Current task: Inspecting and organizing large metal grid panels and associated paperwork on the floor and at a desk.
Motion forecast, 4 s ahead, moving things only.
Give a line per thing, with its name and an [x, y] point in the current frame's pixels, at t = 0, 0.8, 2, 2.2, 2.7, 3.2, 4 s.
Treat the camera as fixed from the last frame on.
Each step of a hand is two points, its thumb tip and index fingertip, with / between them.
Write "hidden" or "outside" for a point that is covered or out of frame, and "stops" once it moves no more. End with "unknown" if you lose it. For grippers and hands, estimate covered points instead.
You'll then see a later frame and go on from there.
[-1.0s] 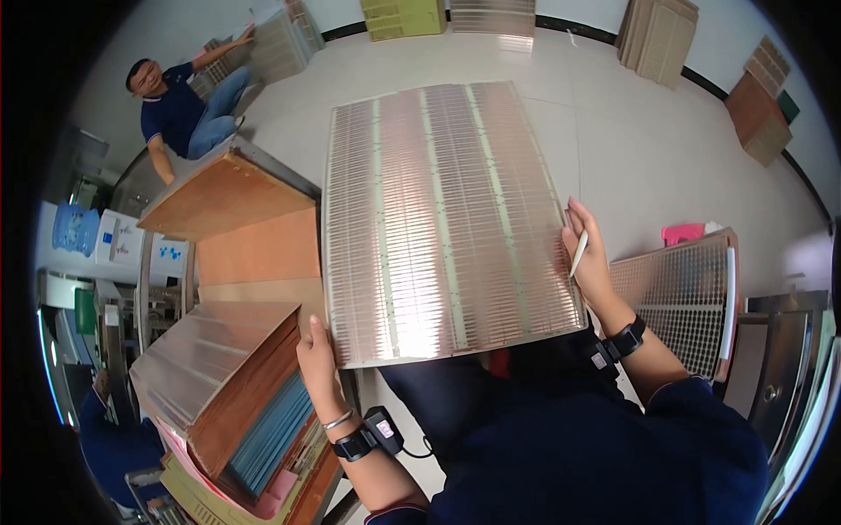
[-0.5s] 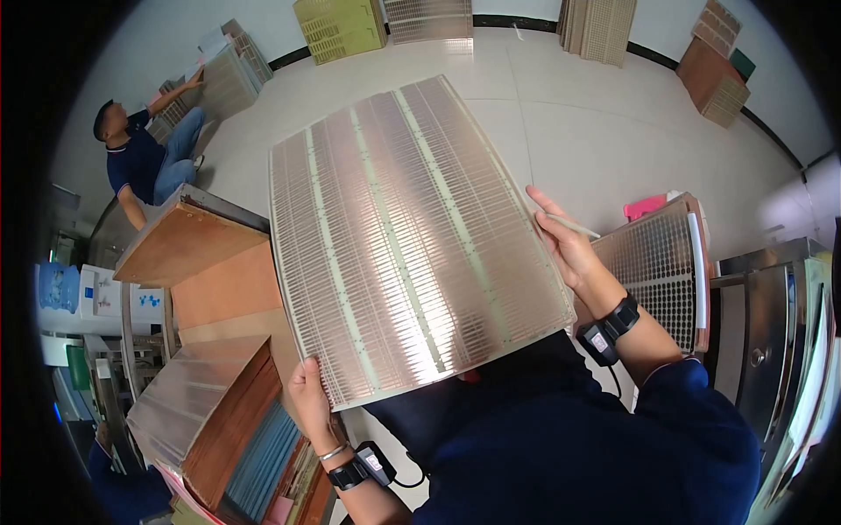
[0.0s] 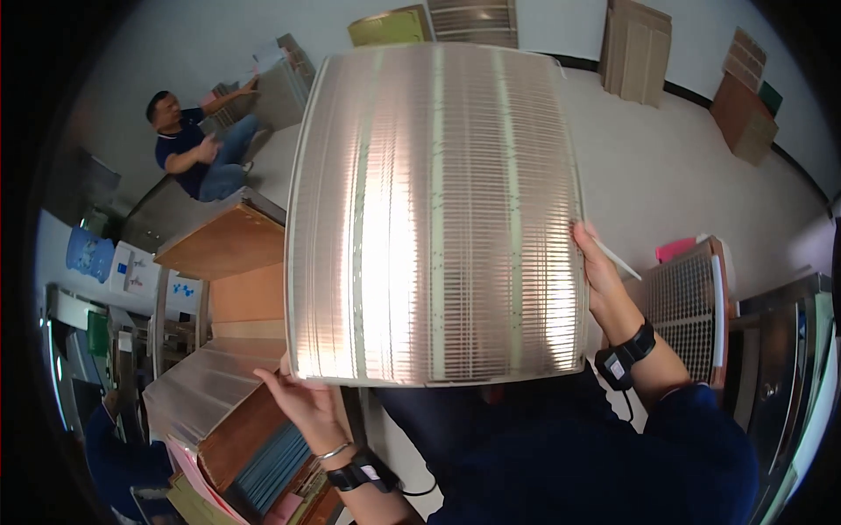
large copper grid panel with pale stripes: [434, 217] [392, 253] [394, 313] [397, 337] [421, 303] [425, 305] [387, 320]
pink plastic stool with white padded top: [675, 249] [675, 249] [676, 246] [668, 237] [561, 155] [237, 169] [237, 169]
white pen-like tool: [618, 260] hidden hidden hidden [561, 196] [559, 117] [455, 135]
left hand: [269, 363]/[300, 375] [310, 362]/[328, 349] [317, 372]/[315, 387] [325, 391]/[324, 403] [330, 372]/[334, 385] [336, 387]/[341, 398] [339, 397]/[340, 406]
right hand: [575, 225]/[557, 215] [622, 246]/[611, 234] [643, 230]/[639, 232] [593, 214]/[590, 215] [561, 185]/[556, 185] [549, 113]/[562, 111] [451, 134]/[447, 131]

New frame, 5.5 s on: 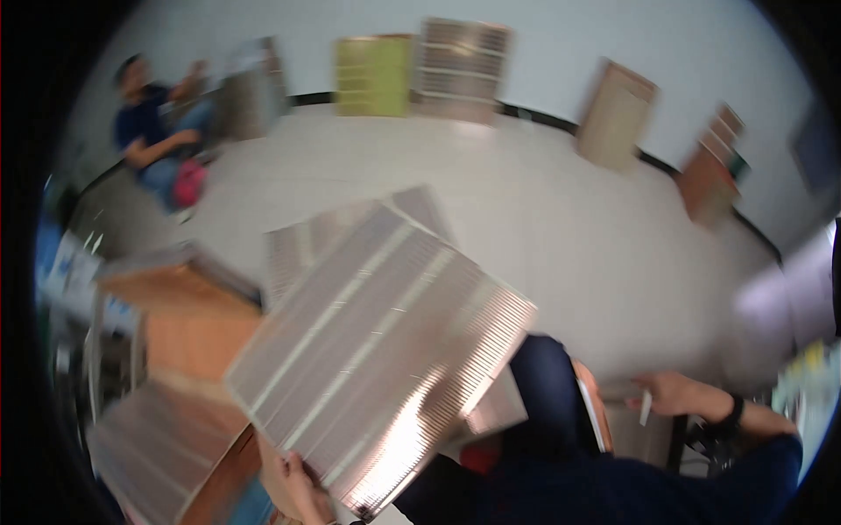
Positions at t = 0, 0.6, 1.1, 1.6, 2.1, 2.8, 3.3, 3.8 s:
large copper grid panel with pale stripes: [381, 348] [384, 362] [368, 360] [375, 361] [375, 364] [369, 378] [372, 374] [365, 378]
stack of copper mesh panels: [594, 407] [583, 406] [626, 395] [623, 390] [622, 397] [637, 395] [612, 429] [612, 429]
white pen-like tool: [645, 407] [589, 469] [625, 423] [651, 381] [660, 368] [676, 342] [644, 328] [531, 279]
left hand: [292, 455]/[291, 447] [306, 465]/[285, 447] [290, 451]/[284, 437] [287, 451]/[297, 440] [296, 463]/[303, 452] [297, 461]/[309, 452] [298, 459]/[306, 457] [292, 467]/[300, 457]
right hand: [628, 406]/[635, 381] [594, 456]/[608, 441] [664, 412]/[671, 383] [659, 367]/[676, 344] [659, 355]/[671, 349] [672, 338]/[685, 326] [641, 318]/[647, 291] [515, 282]/[512, 274]

